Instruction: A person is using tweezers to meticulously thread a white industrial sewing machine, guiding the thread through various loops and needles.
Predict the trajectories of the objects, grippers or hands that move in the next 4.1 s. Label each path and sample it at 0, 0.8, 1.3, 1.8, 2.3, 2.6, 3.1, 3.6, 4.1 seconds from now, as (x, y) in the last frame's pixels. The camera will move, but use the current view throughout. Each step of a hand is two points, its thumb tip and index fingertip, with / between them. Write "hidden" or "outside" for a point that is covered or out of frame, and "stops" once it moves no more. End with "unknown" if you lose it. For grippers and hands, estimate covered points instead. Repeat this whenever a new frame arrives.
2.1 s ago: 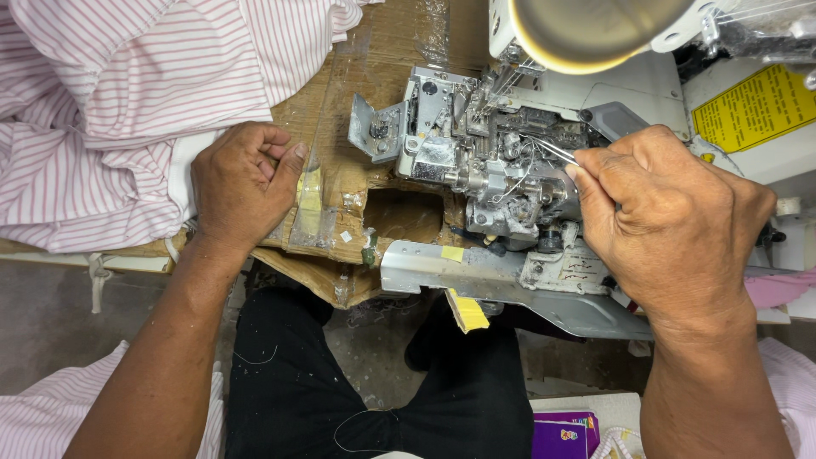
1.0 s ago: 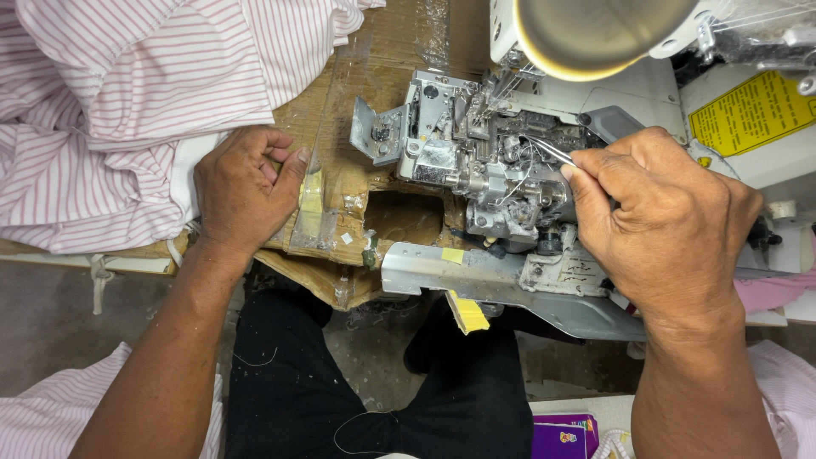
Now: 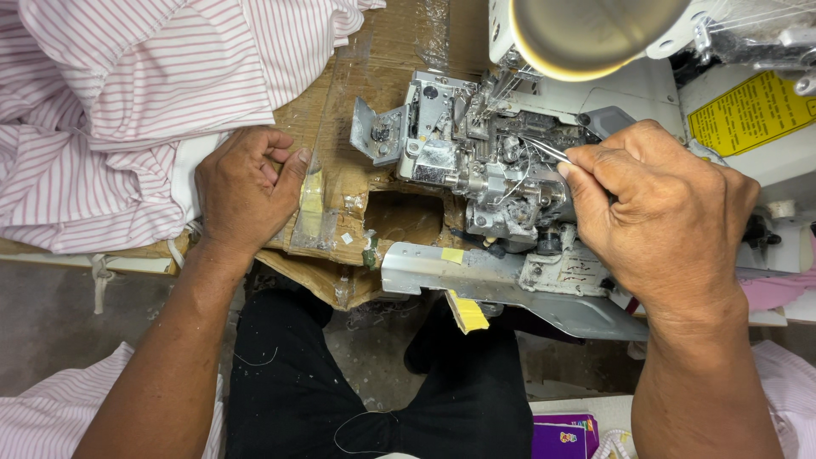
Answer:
white sewing thread: (522, 180) (523, 180) (522, 180) (521, 179) (520, 178) (516, 163) stops

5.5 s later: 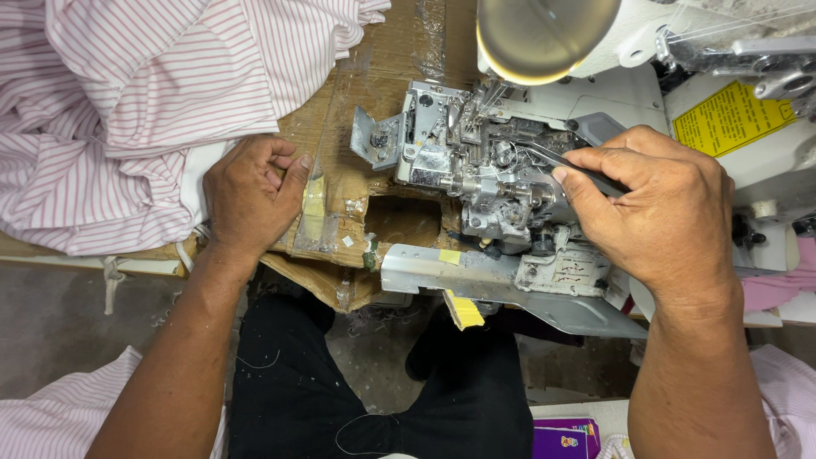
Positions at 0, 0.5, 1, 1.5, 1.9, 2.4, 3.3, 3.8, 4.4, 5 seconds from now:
metal tweezers: (561, 161) (560, 161) (555, 160) (554, 158) (561, 161) (602, 191) (591, 278) (603, 205) (561, 152) (552, 162)
white sewing thread: (509, 167) (507, 167) (508, 166) (509, 166) (510, 167) (519, 163) (532, 238) (507, 306) (485, 290) (495, 293)
left hand: (304, 157)/(291, 154) (303, 157)/(290, 154) (303, 158)/(290, 155) (304, 156)/(291, 156) (304, 157)/(291, 154) (342, 185)/(327, 162) (499, 300)/(511, 306) (511, 418)/(481, 430) (457, 401)/(436, 415) (466, 413)/(460, 422)
right hand: (564, 167)/(570, 153) (565, 167)/(569, 155) (563, 161)/(567, 158) (559, 159)/(563, 155) (564, 166)/(572, 153) (595, 192)/(605, 182) (596, 296)/(587, 270) (581, 215)/(601, 166) (561, 160)/(567, 143) (553, 172)/(562, 153)

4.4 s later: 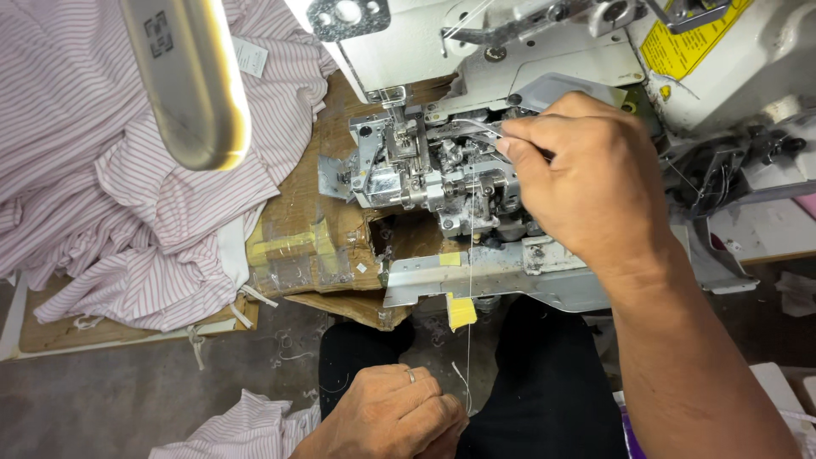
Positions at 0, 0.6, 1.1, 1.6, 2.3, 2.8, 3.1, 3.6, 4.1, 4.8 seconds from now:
metal tweezers: (500, 133) (494, 145) (506, 151) (571, 275) (513, 157) (477, 130) (480, 130) (483, 128) (471, 135) (472, 133)
white sewing thread: (471, 287) (473, 289) (465, 298) (522, 333) (452, 279) (442, 267) (433, 270) stops
left hand: (461, 400)/(439, 417) (462, 412)/(456, 421) (452, 400)/(450, 411) (534, 449)/outside (456, 370)/(457, 356) (439, 359)/(436, 351) (428, 361)/(427, 354) (427, 357)/(426, 350) (426, 353)/(422, 351) (432, 350)/(428, 347)
right hand: (502, 141)/(503, 122) (499, 154)/(501, 134) (495, 153)/(503, 138) (502, 276)/(496, 265) (489, 172)/(499, 136) (490, 136)/(510, 137) (491, 132)/(502, 124) (492, 124)/(522, 136) (482, 119)/(513, 150) (486, 120)/(514, 141)

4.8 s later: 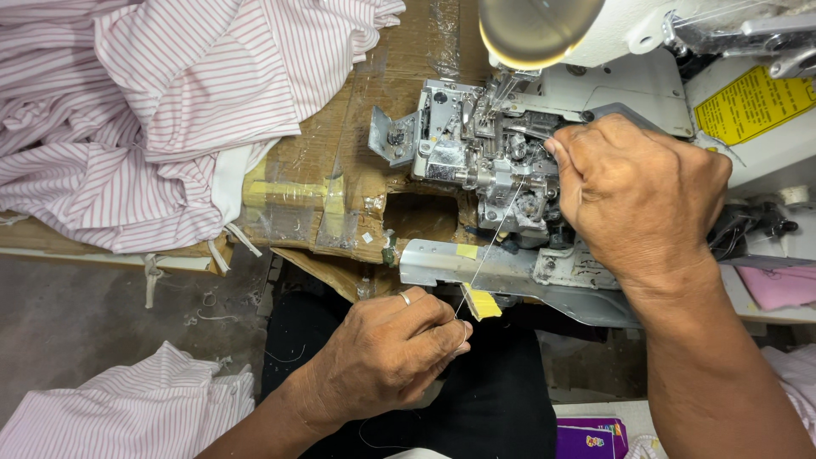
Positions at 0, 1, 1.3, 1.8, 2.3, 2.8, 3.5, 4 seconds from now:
metal tweezers: (539, 134) (553, 141) (569, 142) (587, 296) (726, 377) (515, 348) (590, 271) (507, 287)
white sewing thread: (486, 254) (493, 256) (494, 257) (535, 303) (614, 308) (521, 330) (487, 301) (488, 240)
left hand: (466, 336)/(460, 332) (474, 347)/(473, 337) (477, 347)/(472, 341) (554, 433)/(548, 411) (476, 411)/(500, 386) (520, 353)/(528, 337) (473, 314)/(464, 312) (431, 282)/(433, 307)
right hand: (558, 126)/(578, 154) (572, 138)/(578, 155) (597, 139)/(594, 152) (541, 303)/(536, 274) (630, 376)/(609, 371) (532, 330)/(518, 336) (504, 281)/(515, 281) (529, 325)/(531, 272)

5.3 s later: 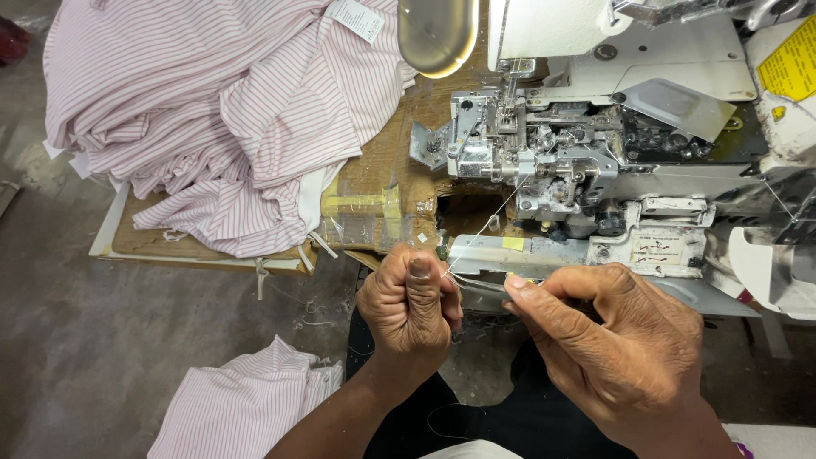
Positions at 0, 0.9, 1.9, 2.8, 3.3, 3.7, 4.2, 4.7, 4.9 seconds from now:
metal tweezers: (497, 288) (507, 282) (617, 163) (594, 134) (594, 134) (595, 134) (595, 132) (590, 133) (586, 132)
white sewing thread: (482, 231) (471, 223) (558, 168) (551, 171) stops
left hand: (422, 258)/(449, 292) (437, 257)/(459, 293) (529, 234)/(532, 183) (452, 272)/(451, 248) (450, 275)/(448, 252) (451, 277)/(449, 255) (453, 277)/(453, 257) stops
right hand: (525, 303)/(514, 279) (531, 297)/(525, 275) (640, 168)/(639, 164) (622, 118)/(614, 140) (622, 119)/(611, 141) (619, 120)/(617, 141) (617, 119)/(614, 137) (619, 120)/(609, 135) (611, 121)/(606, 138)

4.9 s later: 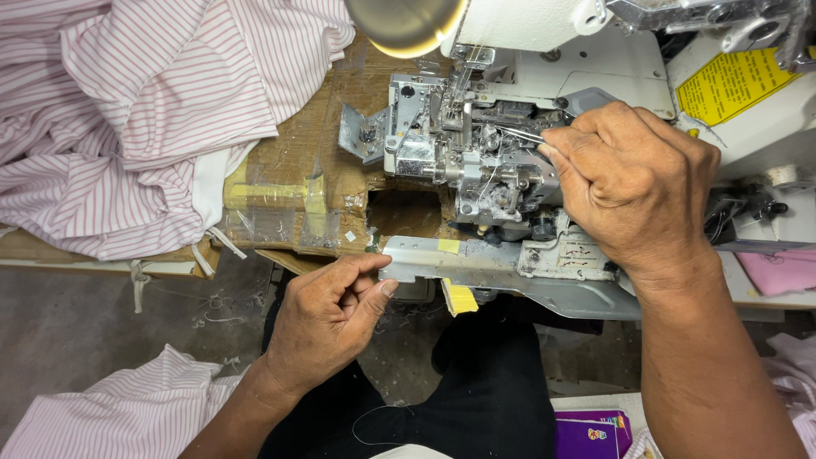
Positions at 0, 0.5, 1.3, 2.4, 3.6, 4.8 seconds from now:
metal tweezers: (529, 136) (538, 137) (537, 138) (539, 138) (517, 137) (592, 186)
left hand: (391, 286)/(390, 262) (387, 288)/(385, 264) (385, 291)/(386, 268) (382, 291)/(383, 270) (373, 294)/(371, 271) (461, 168)/(455, 141)
right hand: (554, 127)/(550, 145) (550, 136)/(560, 143) (556, 131)/(558, 144) (549, 138)/(557, 140) (531, 131)/(541, 147) (587, 194)/(602, 180)

